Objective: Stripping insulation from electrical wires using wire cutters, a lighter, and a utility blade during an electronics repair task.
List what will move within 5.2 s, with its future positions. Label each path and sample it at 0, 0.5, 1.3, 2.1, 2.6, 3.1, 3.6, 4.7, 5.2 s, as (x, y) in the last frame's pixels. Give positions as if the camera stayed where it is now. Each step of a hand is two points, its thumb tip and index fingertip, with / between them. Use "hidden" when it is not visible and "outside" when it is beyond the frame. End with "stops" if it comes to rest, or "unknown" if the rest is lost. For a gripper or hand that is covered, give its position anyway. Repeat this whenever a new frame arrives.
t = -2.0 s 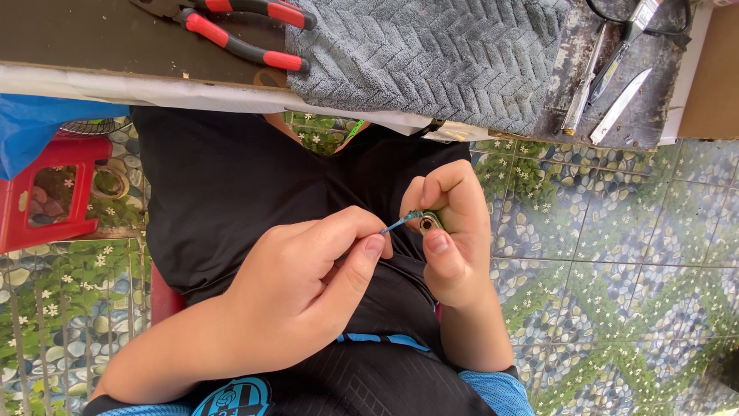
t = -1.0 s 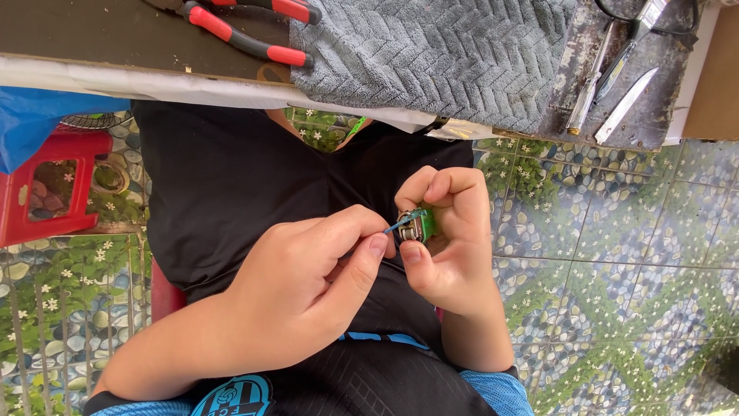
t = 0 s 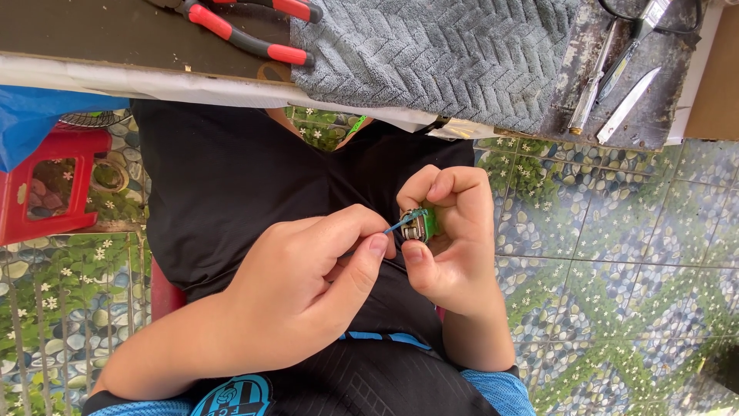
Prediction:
short blue wire: (401, 223) (400, 221) (397, 221) (399, 223) (399, 223) (399, 220) (392, 218) (166, 55) (166, 61)
green lighter: (421, 224) (423, 223) (426, 219) (421, 220) (421, 221) (421, 222) (423, 218) (490, 42) (490, 42)
red and black pliers: (216, 14) (216, 14) (216, 14) (216, 14) (216, 14) (216, 14) (216, 14) (159, 20) (177, 64)
left hand: (381, 245)/(382, 260) (379, 245)/(381, 259) (375, 244)/(384, 256) (379, 246)/(384, 261) (378, 245)/(382, 260) (379, 242)/(381, 257) (371, 240)/(376, 255) (148, 73)/(155, 102) (154, 71)/(158, 100)
right hand: (410, 242)/(435, 202) (411, 242)/(438, 202) (420, 232)/(437, 196) (413, 234)/(436, 194) (409, 238)/(435, 195) (408, 239)/(436, 196) (409, 233)/(435, 194) (221, 56)/(221, 5) (231, 98)/(234, 59)

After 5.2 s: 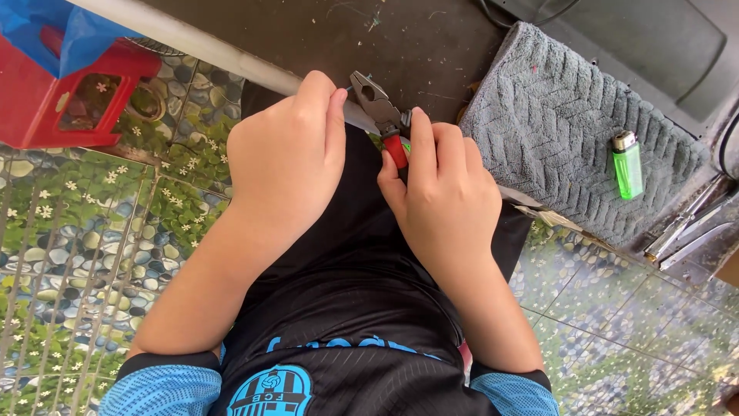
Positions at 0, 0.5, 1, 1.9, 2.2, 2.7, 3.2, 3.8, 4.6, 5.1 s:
short blue wire: (348, 89) (354, 86) (350, 87) (342, 97) (347, 103) (367, 175) (484, 346) outside outside outside
red and black pliers: (393, 125) (401, 122) (391, 132) (385, 130) (394, 113) (430, 64) (443, 82) stops
left hand: (334, 96)/(322, 120) (332, 95)/(320, 120) (333, 94)/(318, 121) (328, 112)/(314, 135) (329, 121)/(310, 143) (347, 183)/(352, 220) (463, 340)/(437, 373) outside outside outside
right hand: (395, 146)/(418, 115) (401, 142)/(430, 111) (393, 152)/(422, 121) (384, 152)/(419, 114) (401, 139)/(432, 95) (416, 83)/(465, 29) (514, 350)/(491, 317) outside outside outside

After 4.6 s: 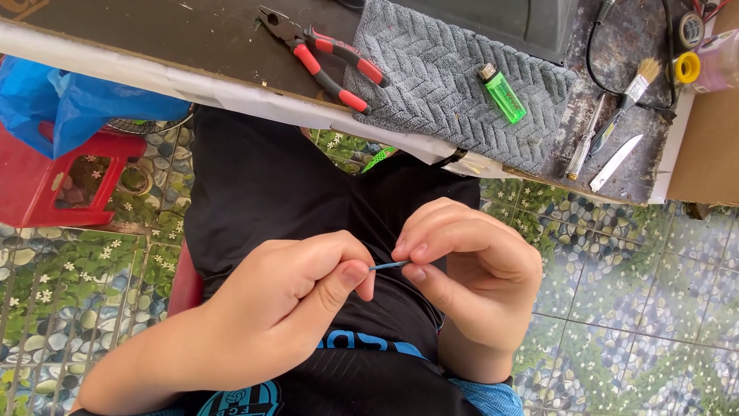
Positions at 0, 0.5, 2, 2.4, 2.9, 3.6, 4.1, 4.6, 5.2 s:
short blue wire: (389, 266) (383, 244) (392, 258) (399, 250) (393, 205) (405, 157) (426, 172) (425, 177) (422, 182)
silver utility blade: (615, 163) (615, 163) (615, 163) (615, 163) (615, 163) (629, 147) (430, 224) (426, 232) (423, 234)
left hand: (361, 270)/(363, 301) (354, 245)/(358, 284) (360, 265)/(366, 284) (376, 260)/(377, 288) (375, 206)/(372, 237) (387, 165)/(393, 195) (415, 176)/(423, 197) (410, 188)/(424, 197) (405, 192)/(426, 192)
right hand: (404, 264)/(415, 259) (408, 234)/(412, 237) (411, 252)/(431, 243) (426, 222)/(431, 221) (615, 168)/(621, 156) (630, 171)/(618, 170) (448, 243)/(435, 260) (441, 251)/(427, 263) (437, 253)/(424, 266)

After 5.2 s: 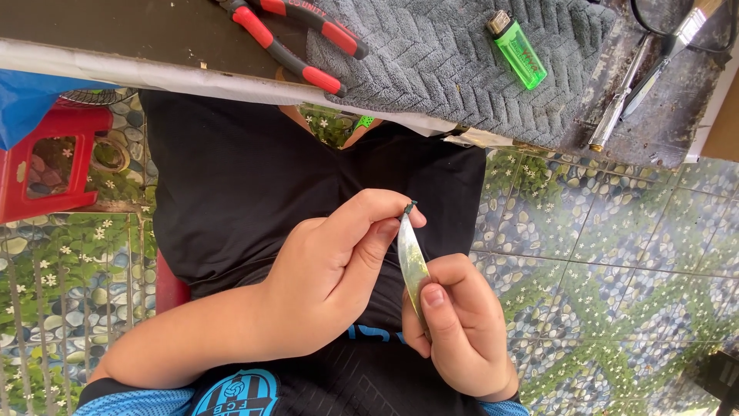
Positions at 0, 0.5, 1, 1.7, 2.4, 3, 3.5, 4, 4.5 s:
short blue wire: (409, 209) (410, 208) (405, 210) (385, 209) (385, 209) (383, 211) (381, 209) (377, 214) (384, 209)
silver utility blade: (413, 263) (414, 265) (410, 267) (414, 278) (395, 265) (392, 265) (383, 263) (376, 256) (380, 251)
left hand: (387, 227)/(415, 220) (386, 232)/(403, 213) (382, 232)/(401, 216) (364, 226)/(378, 211) (369, 234)/(389, 206) (365, 232)/(383, 209) (358, 226)/(382, 206) (338, 240)/(379, 212) (354, 233)/(382, 210)
right hand: (430, 291)/(416, 299) (431, 292)/(417, 303) (430, 292)/(421, 307) (433, 306)/(419, 316) (417, 292)/(405, 303) (412, 291)/(402, 301) (401, 290)/(386, 286) (394, 283)/(383, 284) (398, 281)/(381, 279)

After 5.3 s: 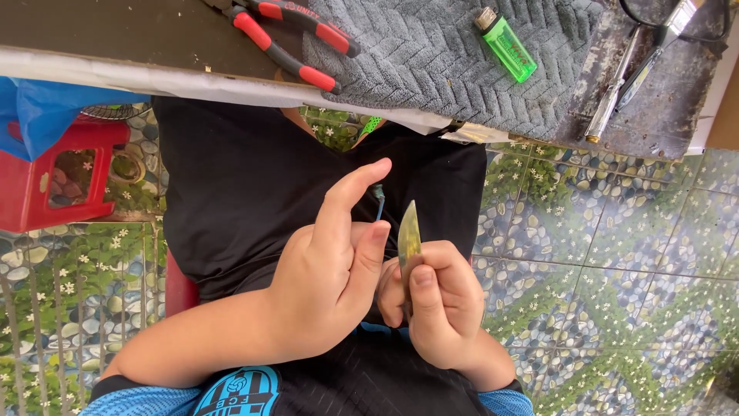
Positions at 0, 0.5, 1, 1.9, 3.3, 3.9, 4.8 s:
short blue wire: (380, 205) (383, 210) (386, 212) (383, 216) (406, 207) (243, 82) (209, 51)
silver utility blade: (409, 246) (400, 251) (400, 255) (386, 256) (458, 235) (256, 73) (173, 35)
left hand: (380, 230)/(380, 169) (371, 232)/(399, 205) (372, 237)/(402, 203) (366, 245)/(395, 215) (390, 228)/(409, 229) (239, 95)/(231, 131) (205, 79)/(201, 104)
right hand: (423, 274)/(405, 277) (422, 275)/(403, 285) (421, 278)/(404, 290) (406, 281)/(394, 288) (463, 243)/(446, 244) (281, 106)/(305, 108) (248, 54)/(254, 68)

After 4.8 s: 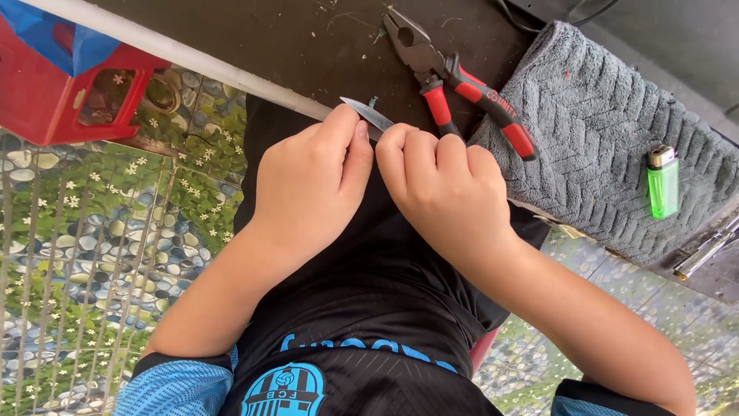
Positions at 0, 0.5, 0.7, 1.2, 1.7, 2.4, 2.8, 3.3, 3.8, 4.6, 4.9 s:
short blue wire: (371, 104) (369, 104) (370, 104) (371, 104) (368, 104) (363, 120) (361, 161) (357, 233) (454, 389) outside outside
silver utility blade: (372, 116) (371, 117) (371, 117) (372, 116) (370, 116) (368, 118) (378, 96) (396, 51) (406, 103) stops
left hand: (356, 132)/(342, 156) (357, 132)/(338, 157) (357, 132)/(338, 158) (358, 132)/(336, 160) (359, 133)/(343, 162) (362, 137)/(341, 169) (366, 162)/(354, 184) (345, 261)/(372, 252) outside/(446, 382) outside outside
right hand: (424, 136)/(418, 146) (422, 135)/(415, 144) (422, 136)/(416, 146) (416, 131)/(417, 144) (420, 128)/(417, 140) (419, 130)/(417, 141) (432, 136)/(421, 129) (397, 89)/(425, 111) (499, 405)/(459, 368) outside outside

